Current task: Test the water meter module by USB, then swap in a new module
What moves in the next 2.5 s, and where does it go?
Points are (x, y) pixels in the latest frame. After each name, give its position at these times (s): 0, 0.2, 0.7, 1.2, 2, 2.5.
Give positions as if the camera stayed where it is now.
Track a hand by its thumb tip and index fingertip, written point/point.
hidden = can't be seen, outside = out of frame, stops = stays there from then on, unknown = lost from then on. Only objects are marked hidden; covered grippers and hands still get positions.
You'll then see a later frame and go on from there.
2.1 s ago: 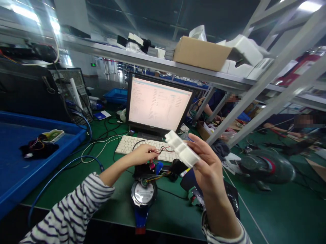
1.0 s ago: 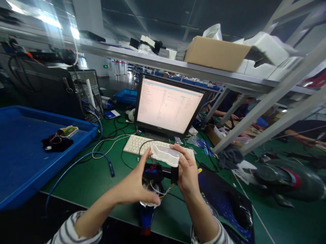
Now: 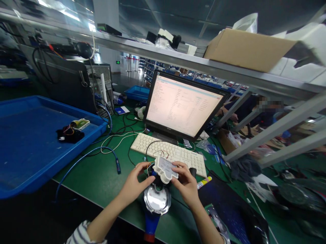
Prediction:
white plastic meter module with wires: (166, 169) (168, 164) (161, 173) (169, 163) (166, 166) (164, 170)
left hand: (153, 177)/(151, 163) (152, 171)/(150, 168) (150, 174)/(146, 156) (156, 180)/(153, 169) (160, 182)/(157, 171) (150, 175)/(155, 176)
right hand: (170, 179)/(171, 171) (174, 173)/(175, 168) (168, 182)/(164, 173) (177, 169)/(175, 160) (172, 172)/(169, 165) (170, 179)/(168, 170)

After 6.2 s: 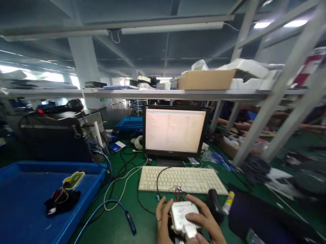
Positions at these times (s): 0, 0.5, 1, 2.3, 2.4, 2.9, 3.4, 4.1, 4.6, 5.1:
blue USB cable with adapter: (130, 222) (130, 222) (130, 222) (130, 222) (130, 222) (130, 222) (130, 222) (137, 207) (181, 199) (179, 197)
left hand: (187, 237)/(172, 203) (184, 234)/(171, 203) (184, 229)/(170, 202) (194, 242)/(173, 203) (193, 242)/(173, 203) outside/(175, 204) (189, 241)/(168, 203) (141, 207)/(135, 201) (182, 205)/(177, 188) (180, 204)/(175, 187)
right hand: (197, 235)/(189, 222) (196, 234)/(188, 221) (196, 235)/(187, 221) (199, 235)/(190, 221) (199, 235)/(191, 221) (199, 236)/(190, 221) (200, 238)/(190, 220) (198, 235)/(190, 214) (196, 235)/(192, 208) (197, 236)/(192, 211)

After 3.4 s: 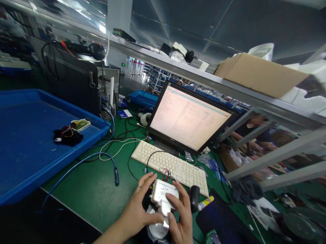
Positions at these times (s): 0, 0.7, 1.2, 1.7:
blue USB cable with adapter: (117, 176) (125, 167) (167, 178) (166, 175)
left hand: (160, 210)/(154, 176) (129, 168)/(125, 162) (167, 183)/(168, 168) (165, 181)/(166, 167)
right hand: (170, 212)/(168, 196) (170, 210)/(170, 193) (168, 209)/(174, 190) (168, 210)/(173, 191)

